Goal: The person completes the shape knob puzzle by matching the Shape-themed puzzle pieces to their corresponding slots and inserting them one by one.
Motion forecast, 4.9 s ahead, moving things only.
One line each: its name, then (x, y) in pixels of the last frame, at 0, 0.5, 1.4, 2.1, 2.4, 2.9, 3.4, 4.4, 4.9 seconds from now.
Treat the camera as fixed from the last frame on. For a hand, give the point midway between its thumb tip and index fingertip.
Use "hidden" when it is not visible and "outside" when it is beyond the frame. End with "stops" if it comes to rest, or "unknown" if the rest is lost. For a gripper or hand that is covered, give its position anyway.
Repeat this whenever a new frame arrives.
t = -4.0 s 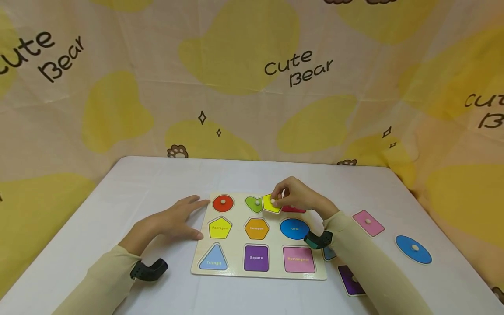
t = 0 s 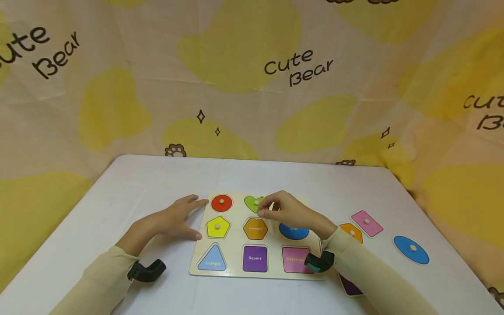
orange hexagon puzzle piece: (351, 232) (351, 232) (351, 232) (352, 234) (352, 234) (352, 234) (349, 232) (319, 224) (296, 222)
right hand: (255, 215) (290, 214) (331, 219) (347, 233) (348, 234) (349, 235) (347, 233) (316, 225) (293, 223)

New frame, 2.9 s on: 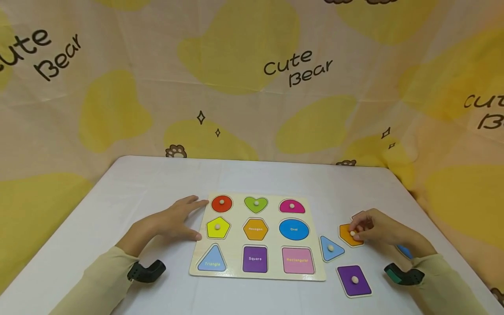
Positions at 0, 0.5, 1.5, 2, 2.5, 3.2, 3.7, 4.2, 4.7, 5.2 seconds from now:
orange hexagon puzzle piece: (351, 234) (349, 232) (318, 224) (294, 221) (273, 219) (257, 221) (255, 226) stops
right hand: (350, 235) (347, 233) (316, 225) (293, 223) (271, 221) (255, 223) (253, 227) stops

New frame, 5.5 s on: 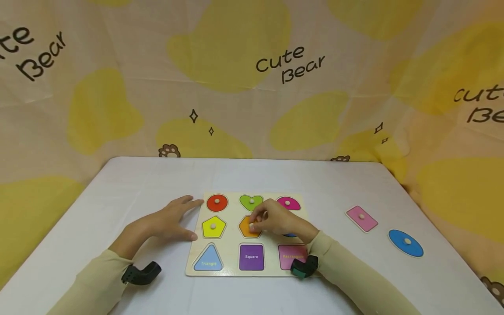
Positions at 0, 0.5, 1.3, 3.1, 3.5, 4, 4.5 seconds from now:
blue oval puzzle piece: (406, 242) (406, 242) (406, 242) (406, 243) (406, 243) (399, 235) (374, 224)
right hand: (247, 228) (253, 221) (298, 213) (401, 243) (406, 243) (399, 235) (375, 224)

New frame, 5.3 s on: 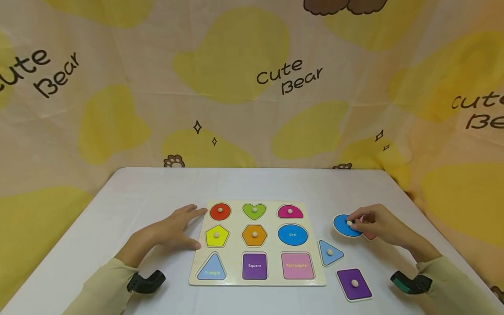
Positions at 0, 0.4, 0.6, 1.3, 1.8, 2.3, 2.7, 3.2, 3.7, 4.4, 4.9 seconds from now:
blue oval puzzle piece: (347, 226) (336, 225) (331, 223) (313, 223) (300, 225) (295, 227) (294, 229) (293, 231) stops
right hand: (348, 224) (334, 223) (329, 223) (311, 223) (299, 225) (293, 227) (292, 228) (291, 231) (290, 233) (291, 235) (302, 234)

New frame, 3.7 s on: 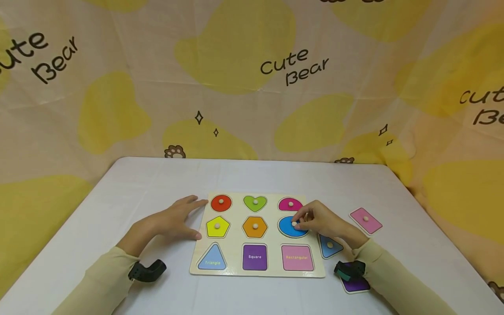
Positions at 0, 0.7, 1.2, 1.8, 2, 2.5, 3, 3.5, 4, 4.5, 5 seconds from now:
light blue triangle puzzle piece: (330, 247) (330, 247) (330, 247) (330, 247) (330, 247) (330, 246) (330, 246) (329, 241) (322, 232) (302, 229) (282, 232)
right hand: (291, 226) (292, 227) (302, 227) (321, 237) (323, 242) (326, 246) (327, 247) (327, 242) (320, 234) (301, 230) (279, 234)

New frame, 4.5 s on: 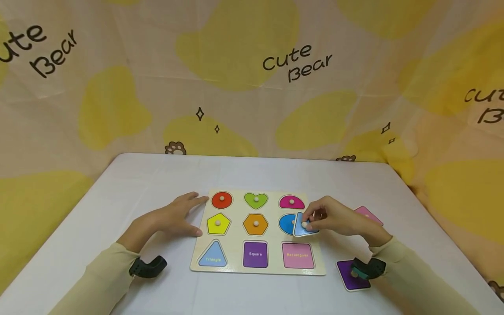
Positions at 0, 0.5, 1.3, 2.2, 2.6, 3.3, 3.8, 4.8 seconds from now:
light blue triangle puzzle piece: (303, 227) (283, 229) (251, 242) (214, 255) stops
right hand: (302, 228) (280, 231) (247, 246) (211, 256) (209, 259) (209, 257) (207, 258) (222, 242)

